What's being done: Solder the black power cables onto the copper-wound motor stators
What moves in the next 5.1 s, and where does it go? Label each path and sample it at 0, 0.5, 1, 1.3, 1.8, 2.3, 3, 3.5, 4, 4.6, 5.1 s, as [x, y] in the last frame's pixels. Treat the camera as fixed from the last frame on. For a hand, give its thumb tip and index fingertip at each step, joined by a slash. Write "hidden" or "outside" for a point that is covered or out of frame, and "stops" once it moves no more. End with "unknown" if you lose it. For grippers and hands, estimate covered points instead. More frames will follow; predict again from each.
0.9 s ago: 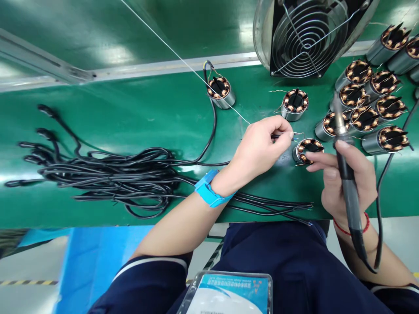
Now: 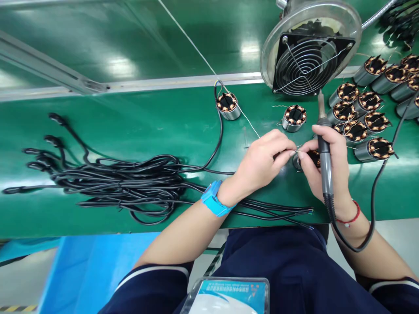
soldering iron: [325, 157] [343, 194] [342, 198] [346, 193] [328, 174] [322, 174] [323, 181] [342, 184] [344, 207] [343, 207] [340, 189]
silver solder wire: [244, 114] [240, 129] [243, 130] [243, 130] [243, 128] [242, 127] [242, 129] [243, 131] stops
left hand: [292, 151]/[297, 156] [286, 155]/[289, 162] [286, 154]/[290, 160] [286, 154]/[290, 161] [287, 153]/[290, 160] [291, 155]/[296, 162] [285, 159]/[292, 165] [284, 161]/[290, 165] [285, 158]/[290, 164] stops
right hand: [301, 154]/[310, 129] [330, 195]/[333, 179] [329, 199]/[330, 188] [328, 194]/[337, 176] [307, 168]/[314, 144] [302, 163]/[310, 140] [303, 172]/[307, 151] [319, 176]/[333, 153] [333, 210]/[326, 197] [334, 208]/[326, 196] [316, 183]/[327, 158]

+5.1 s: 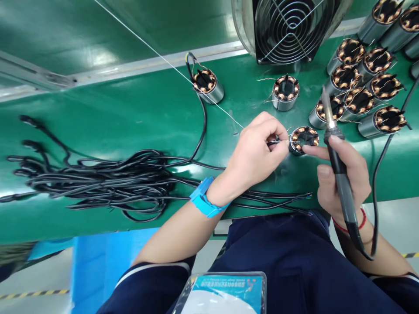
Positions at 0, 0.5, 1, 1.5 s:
soldering iron: [340, 172] [328, 154] [319, 155] [317, 157]
black power cable: [208, 166] [200, 166] stops
silver solder wire: [227, 113] [217, 118] stops
left hand: [280, 141]/[284, 146] [280, 144]/[281, 139] [289, 146]/[285, 148] [289, 149]/[291, 161]
right hand: [312, 167]/[324, 135] [303, 151]/[303, 121] [294, 155]/[297, 127] [296, 145]/[297, 129]

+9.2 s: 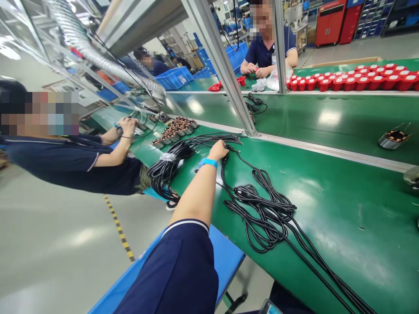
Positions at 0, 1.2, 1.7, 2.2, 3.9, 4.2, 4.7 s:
bunch of black power cables: [262, 208] [269, 215] [272, 200] stops
silver solder wire: hidden hidden hidden [339, 165] [360, 194] stops
left hand: [231, 147]/[227, 146] [265, 209]/[274, 200] [292, 148]/[301, 142] [314, 172]/[303, 174] [411, 239]/outside [411, 231]/[404, 248] outside/[403, 261]

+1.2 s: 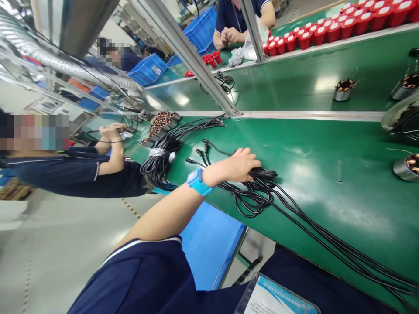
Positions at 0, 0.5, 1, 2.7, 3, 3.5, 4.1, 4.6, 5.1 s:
soldering iron: hidden hidden outside outside outside [406, 220] outside outside outside
copper-wound motor stator: [409, 167] [409, 167] [409, 167] [407, 185] [398, 212] [388, 208] [404, 209] [401, 208] [405, 208]
bunch of black power cables: [254, 186] [253, 172] stops
silver solder wire: hidden hidden [311, 124] [325, 146] stops
left hand: [252, 182]/[260, 173] [270, 118]/[279, 110] [290, 137]/[281, 142] [384, 183]/[394, 173] [383, 175]/[376, 192] [399, 194]/[373, 202] [380, 209]/[373, 210] [400, 199]/[385, 203] [398, 217]/[390, 226]

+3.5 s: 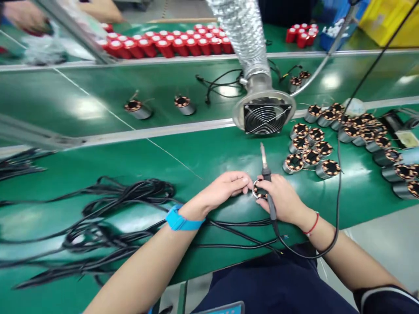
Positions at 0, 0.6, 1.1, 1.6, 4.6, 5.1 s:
soldering iron: [269, 192] [278, 184] [276, 186] [278, 185] hidden [309, 183]
copper-wound motor stator: [260, 189] [267, 185] [266, 185] [268, 184] [269, 180] [269, 180]
black power cable: hidden hidden hidden hidden [161, 215] [187, 206]
left hand: [254, 179]/[248, 191] [251, 194]/[252, 196] [255, 182]/[254, 187] [257, 195]/[258, 203] [224, 224]/[227, 218] [242, 217]/[248, 216]
right hand: [258, 200]/[253, 187] [261, 193]/[264, 177] stops

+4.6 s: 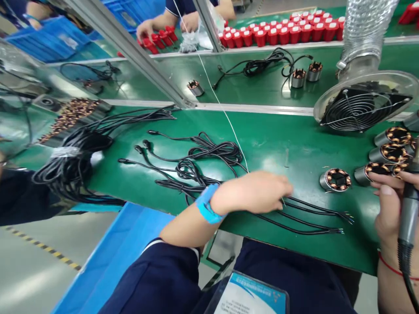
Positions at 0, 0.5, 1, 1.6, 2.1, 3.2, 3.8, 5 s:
soldering iron: hidden [411, 200] [414, 199] [406, 201] [401, 204] [377, 204] [373, 204] hidden
black power cable: [234, 171] [254, 172] [261, 174] [266, 174] [282, 180] [254, 169] stops
left hand: [278, 202]/[280, 198] [295, 203]/[300, 205] [315, 200]/[309, 200] [324, 194]/[318, 193] [367, 194]/[352, 189] [309, 167]/[311, 173] stops

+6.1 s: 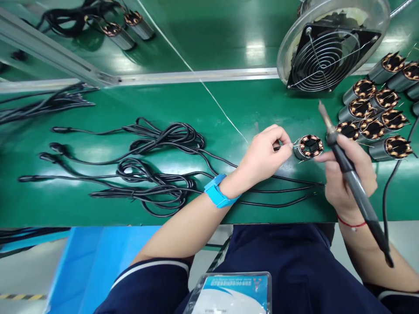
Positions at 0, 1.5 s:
soldering iron: [348, 172] [333, 160]
right hand: [325, 162]/[338, 137] [309, 153]/[311, 126]

